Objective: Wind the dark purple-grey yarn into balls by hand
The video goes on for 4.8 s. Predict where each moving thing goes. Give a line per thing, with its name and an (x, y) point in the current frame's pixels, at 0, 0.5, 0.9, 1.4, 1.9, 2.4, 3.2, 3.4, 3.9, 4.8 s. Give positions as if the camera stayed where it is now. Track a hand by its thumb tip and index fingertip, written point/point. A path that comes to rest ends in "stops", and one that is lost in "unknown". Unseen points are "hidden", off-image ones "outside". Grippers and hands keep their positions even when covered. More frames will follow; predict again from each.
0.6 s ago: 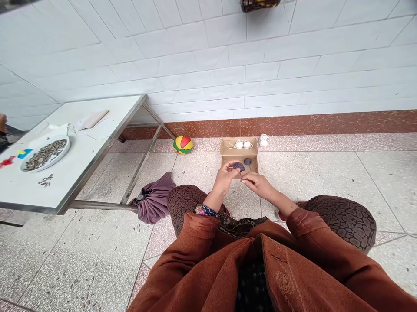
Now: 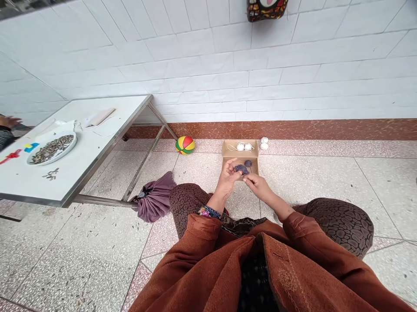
dark purple-grey yarn ball: (241, 170) (247, 172) (237, 172) (236, 171) (243, 176) (243, 180) (245, 183) (239, 178) (244, 183) (244, 181)
left hand: (244, 172)/(237, 160) (248, 178)/(245, 161) (243, 177)/(240, 166) (238, 174)/(235, 166) (243, 181)/(238, 164) (245, 186)/(240, 166) (246, 188)/(242, 168) (240, 181)/(234, 166) (245, 189)/(243, 171) (249, 187)/(242, 170)
right hand: (244, 180)/(243, 183) (248, 164)/(246, 167) (242, 175)/(241, 177) (239, 182)/(239, 186) (244, 171)/(244, 175) (243, 173)/(242, 176) (247, 173)/(245, 176) (241, 183)/(241, 186) (246, 172)/(245, 175) (247, 175)/(244, 178)

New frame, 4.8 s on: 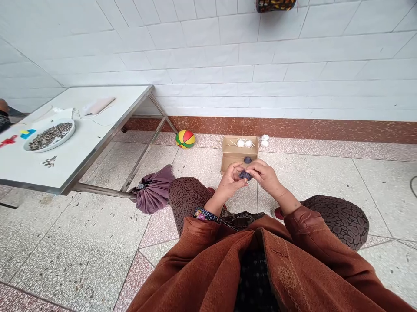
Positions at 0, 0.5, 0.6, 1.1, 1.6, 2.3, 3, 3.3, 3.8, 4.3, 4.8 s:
left hand: (249, 181)/(243, 164) (251, 183)/(248, 166) (250, 181)/(250, 169) (242, 176)/(238, 165) (246, 180)/(244, 170) (247, 185)/(245, 168) (247, 188)/(244, 168) (243, 181)/(241, 171) (247, 190)/(245, 168) (240, 181)/(237, 170) (245, 187)/(246, 175)
right hand: (247, 169)/(245, 172) (249, 169)/(250, 172) (249, 171)/(250, 173) (244, 183)/(243, 186) (247, 174)/(245, 177) (247, 171)/(246, 175) (246, 174)/(245, 177) (244, 183)/(244, 187) (246, 172)/(244, 176) (240, 188)/(239, 190) (245, 174)/(246, 178)

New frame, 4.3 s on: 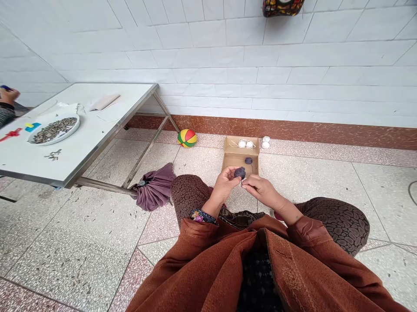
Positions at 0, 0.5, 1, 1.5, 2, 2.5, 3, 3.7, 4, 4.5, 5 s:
dark purple-grey yarn ball: (240, 173) (246, 179) (240, 174) (247, 181) (249, 180) (243, 176) (244, 179) (246, 183) (239, 176) (243, 181) (239, 179)
left hand: (243, 178)/(239, 168) (248, 184)/(248, 173) (243, 179)/(240, 169) (249, 183)/(247, 172) (249, 183)/(251, 174) (243, 178)/(243, 170) (246, 184)/(242, 170) (247, 189)/(243, 170) (241, 180)/(234, 168) (244, 187)/(239, 170) (242, 187)/(236, 170)
right hand: (243, 186)/(241, 188) (247, 173)/(248, 177) (245, 186)/(243, 188) (249, 177)/(245, 178) (250, 174)/(250, 179) (248, 186)/(246, 188) (245, 172)/(244, 176) (246, 172)/(245, 176) (240, 189)/(240, 193) (246, 173)/(245, 178) (242, 187)/(239, 188)

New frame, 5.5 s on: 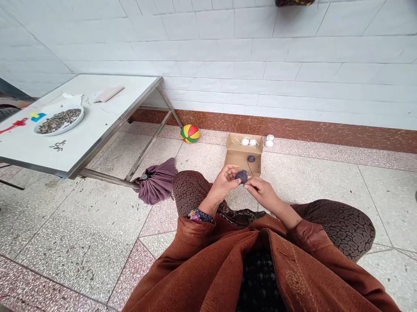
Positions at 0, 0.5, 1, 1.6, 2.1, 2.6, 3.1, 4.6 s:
dark purple-grey yarn ball: (242, 177) (248, 185) (245, 177) (248, 184) (240, 174) (248, 180) (248, 181) (244, 181)
left hand: (243, 181)/(238, 168) (248, 190)/(247, 172) (244, 181)/(246, 172) (247, 191)/(250, 175) (241, 181)/(241, 168) (250, 187)/(251, 173) (250, 188)/(249, 176) (245, 185)/(245, 176)
right hand: (246, 186)/(246, 191) (249, 176)/(248, 179) (248, 179)/(250, 184) (249, 179)/(248, 181) (243, 193)/(241, 196) (252, 178)/(250, 180) (252, 176)/(252, 180) (249, 182)/(249, 184)

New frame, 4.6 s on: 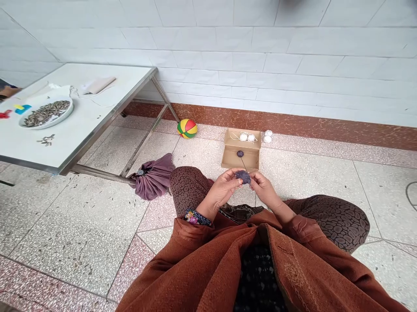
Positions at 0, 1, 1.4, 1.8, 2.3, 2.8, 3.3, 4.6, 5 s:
dark purple-grey yarn ball: (243, 177) (238, 175) (247, 184) (236, 174) (239, 175) (243, 180) (235, 173) (237, 176) (239, 176)
left hand: (244, 181)/(243, 172) (240, 177)/(235, 170) (247, 190)/(243, 175) (239, 178)/(232, 169) (240, 179)/(236, 164) (244, 186)/(239, 167) (238, 178)/(231, 163) (239, 181)/(235, 166) (238, 180)/(239, 167)
right hand: (247, 178)/(247, 180) (242, 185)/(242, 188) (249, 175)/(247, 178) (238, 192)/(237, 195) (241, 176)/(241, 180) (245, 170)/(244, 174) (238, 189)/(237, 192) (241, 180)/(240, 184) (240, 179)/(240, 184)

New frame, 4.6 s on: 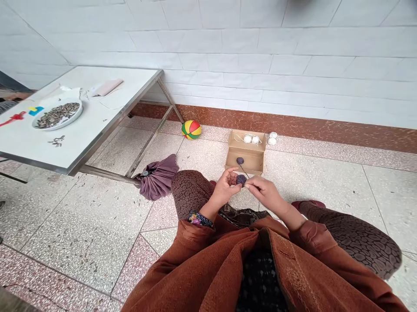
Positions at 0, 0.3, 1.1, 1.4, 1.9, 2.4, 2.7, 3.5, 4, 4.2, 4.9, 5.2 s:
dark purple-grey yarn ball: (241, 180) (244, 181) (242, 177) (240, 180) (240, 180) (244, 183) (238, 179) (242, 184) (240, 182) (245, 185) (248, 186) (244, 183)
left hand: (243, 186)/(239, 170) (243, 185)/(243, 171) (242, 183)/(239, 173) (244, 188)/(239, 177) (241, 184)/(239, 174) (245, 190)/(241, 172) (240, 186)/(233, 170) (244, 192)/(241, 173) (244, 190)/(242, 179) (246, 192)/(245, 179) (251, 195)/(247, 178) (247, 190)/(244, 179)
right hand: (246, 185)/(245, 189) (245, 183)/(245, 189) (243, 185)/(244, 190) (245, 187)/(243, 189) (241, 193)/(241, 197) (246, 180)/(244, 185) (242, 196)/(242, 198) (248, 182)/(245, 183) (246, 186)/(243, 187) (249, 174)/(248, 177) (249, 176)/(248, 180) (247, 188)/(247, 193)

